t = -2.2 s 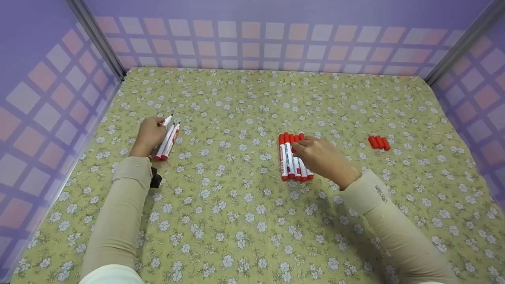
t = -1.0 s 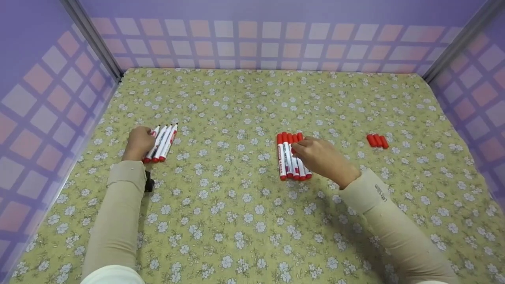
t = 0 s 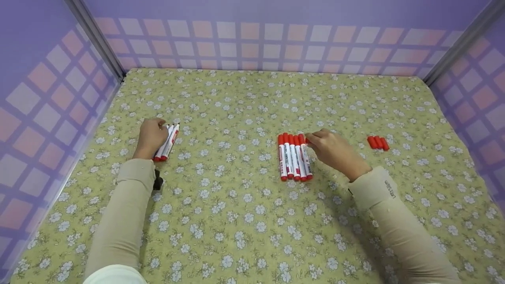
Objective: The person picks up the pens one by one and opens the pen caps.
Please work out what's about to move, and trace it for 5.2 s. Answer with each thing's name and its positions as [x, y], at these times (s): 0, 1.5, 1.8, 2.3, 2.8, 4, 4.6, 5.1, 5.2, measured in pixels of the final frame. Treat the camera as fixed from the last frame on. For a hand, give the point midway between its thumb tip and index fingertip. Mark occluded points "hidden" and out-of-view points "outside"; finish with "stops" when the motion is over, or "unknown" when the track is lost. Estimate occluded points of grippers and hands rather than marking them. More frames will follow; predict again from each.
red marker cap: [308, 141] [375, 126] [384, 130] [390, 136] [390, 143] stops
left hand: [164, 121] [248, 142] [258, 147] [267, 151] [270, 151] [279, 149] stops
right hand: [303, 140] [369, 122] [378, 125] [386, 133] [387, 139] stops

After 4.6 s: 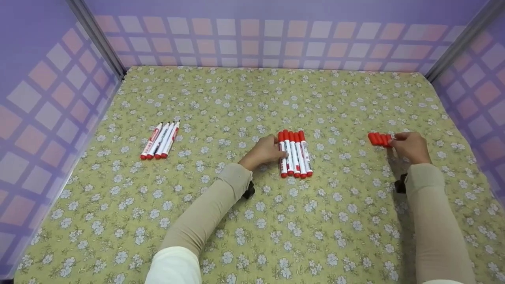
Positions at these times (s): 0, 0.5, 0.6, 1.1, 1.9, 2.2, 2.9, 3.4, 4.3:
white marker with red end: [283, 155] [280, 155] [279, 155] [278, 154] [264, 144] [261, 143] [265, 145] [267, 145] [271, 147]
red marker cap: [281, 136] [280, 136] [280, 135] [281, 135] [279, 128] [278, 130] [286, 143] stops
left hand: [281, 147] [279, 148] [279, 148] [276, 146] [270, 132] [270, 131] [276, 142] [279, 145] [282, 148]
right hand: [388, 135] [388, 135] [388, 135] [388, 134] [381, 124] [364, 120] [312, 127] [288, 138] [281, 151]

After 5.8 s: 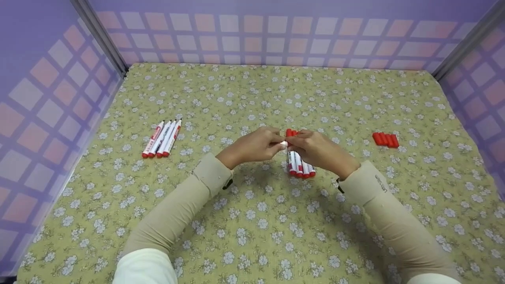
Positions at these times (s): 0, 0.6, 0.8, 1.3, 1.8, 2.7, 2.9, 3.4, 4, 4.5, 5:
white marker with red end: [276, 146] [268, 143] [262, 140] [240, 133] [220, 128] [176, 125] [166, 127] [150, 129] [146, 136] stops
left hand: [284, 145] [273, 144] [267, 140] [248, 131] [228, 125] [182, 114] [173, 113] [157, 115] [149, 123] [148, 127] [149, 128]
right hand: [284, 143] [285, 141] [286, 141] [288, 140] [290, 141] [294, 142] [296, 142] [296, 142] stops

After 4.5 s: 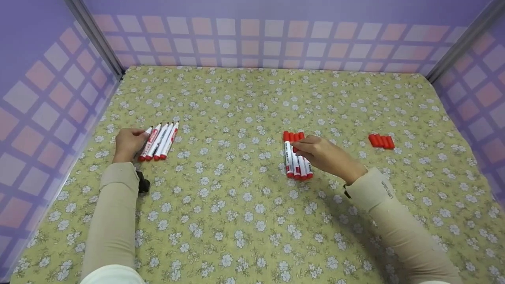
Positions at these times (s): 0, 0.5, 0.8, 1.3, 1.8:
red marker cap: [296, 148] [297, 149] [299, 148] [308, 143] [324, 135]
left hand: [144, 130] [145, 131] [145, 130] [151, 122] [180, 117]
right hand: [293, 149] [293, 148] [296, 147] [303, 143] [317, 134]

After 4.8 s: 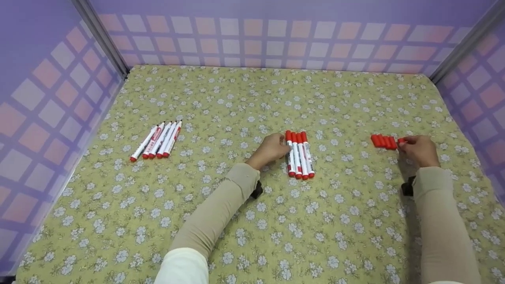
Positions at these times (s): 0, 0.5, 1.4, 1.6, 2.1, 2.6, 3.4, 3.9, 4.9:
white marker with red end: [290, 155] [290, 154] [288, 155] [288, 155] [285, 155] [283, 153] [263, 146] [265, 145] [269, 145]
right hand: [396, 139] [396, 139] [396, 138] [395, 138] [396, 138] [401, 134] [385, 123] [349, 122] [288, 138]

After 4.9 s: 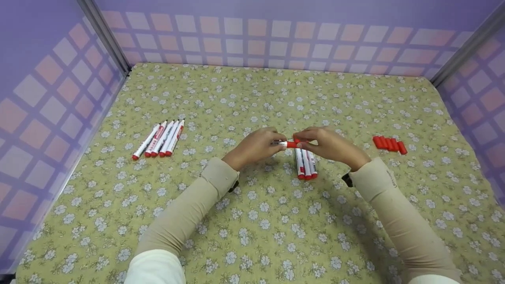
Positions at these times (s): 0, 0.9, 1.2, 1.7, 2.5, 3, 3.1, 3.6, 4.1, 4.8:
white marker with red end: [273, 145] [274, 146] [275, 147] [274, 147] [270, 144] [260, 139] [254, 137] [227, 125] [200, 120] [163, 122]
left hand: [284, 144] [286, 144] [286, 143] [283, 144] [277, 144] [266, 137] [263, 134] [236, 119] [207, 112] [168, 113]
right hand: [292, 139] [284, 145] [283, 145] [284, 146] [287, 144] [287, 145] [287, 145] [289, 148] stops

